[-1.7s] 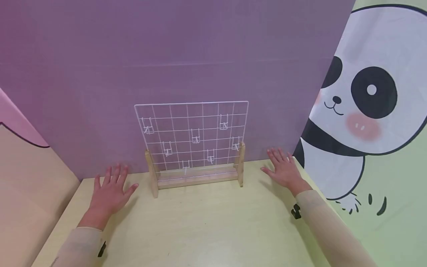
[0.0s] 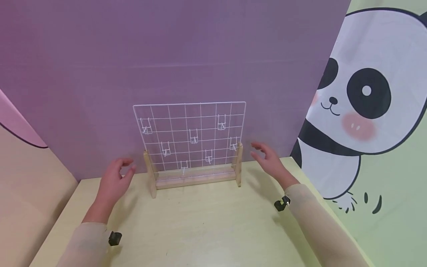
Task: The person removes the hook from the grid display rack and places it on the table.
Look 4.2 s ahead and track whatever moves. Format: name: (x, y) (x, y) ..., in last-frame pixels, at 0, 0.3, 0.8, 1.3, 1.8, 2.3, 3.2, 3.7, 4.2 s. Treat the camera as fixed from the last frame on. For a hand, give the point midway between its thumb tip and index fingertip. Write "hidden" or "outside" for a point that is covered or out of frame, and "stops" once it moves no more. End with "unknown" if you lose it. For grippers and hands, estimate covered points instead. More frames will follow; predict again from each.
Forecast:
left hand: (131, 163) (132, 159) (134, 151) (136, 144) (138, 138) (141, 134) (142, 131) (139, 127) (136, 130)
right hand: (245, 148) (243, 146) (238, 143) (235, 142) stops

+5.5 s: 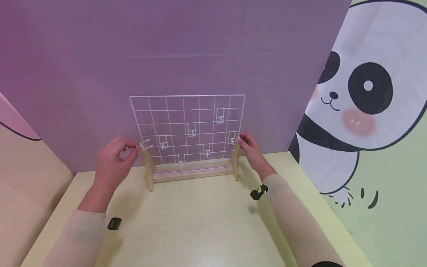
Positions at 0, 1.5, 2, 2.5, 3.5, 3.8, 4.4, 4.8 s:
white wire hook: (145, 145) (159, 171) (163, 176) (164, 180) (165, 183) stops
left hand: (134, 148) (153, 173) (155, 179) (156, 183) (156, 188) (158, 191) (157, 191) (157, 186)

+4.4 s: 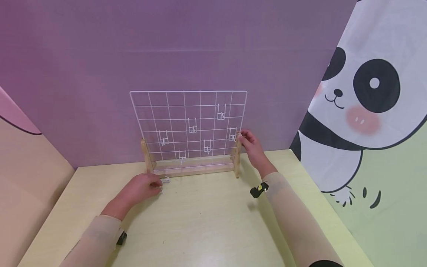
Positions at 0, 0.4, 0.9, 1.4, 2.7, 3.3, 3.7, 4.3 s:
left hand: (157, 188) (158, 182) (155, 166) (157, 153) (158, 143) (155, 140) (154, 141) (151, 148)

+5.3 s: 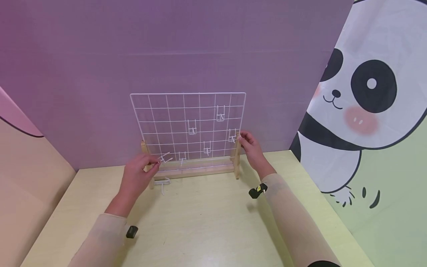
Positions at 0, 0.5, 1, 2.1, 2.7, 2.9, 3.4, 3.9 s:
white wire hook: (164, 158) (166, 165) (172, 171) (178, 176) (179, 178) stops
left hand: (155, 163) (157, 168) (163, 173) (169, 179) (170, 180) stops

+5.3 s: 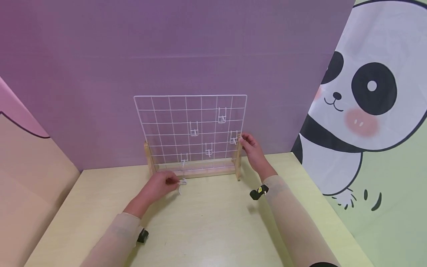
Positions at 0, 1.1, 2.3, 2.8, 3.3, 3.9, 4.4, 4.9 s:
white wire hook: (185, 159) (185, 159) (184, 158) (185, 155) (187, 154) (190, 154) (193, 156) (194, 159)
left hand: (174, 183) (180, 167) (179, 162) (178, 159) (179, 159) (181, 158) (184, 161) (185, 165)

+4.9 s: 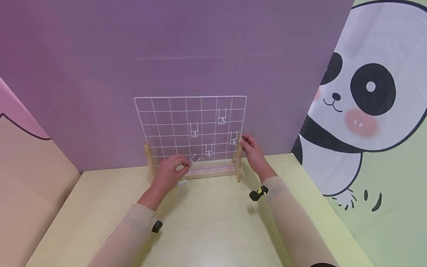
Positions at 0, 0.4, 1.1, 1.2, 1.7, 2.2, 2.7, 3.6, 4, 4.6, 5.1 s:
white wire hook: (194, 160) (194, 164) (196, 170) (196, 171) (197, 175) (197, 177) (197, 179) stops
left hand: (185, 165) (186, 167) (189, 172) (189, 173) (188, 176) (188, 177) (188, 179) (189, 182) stops

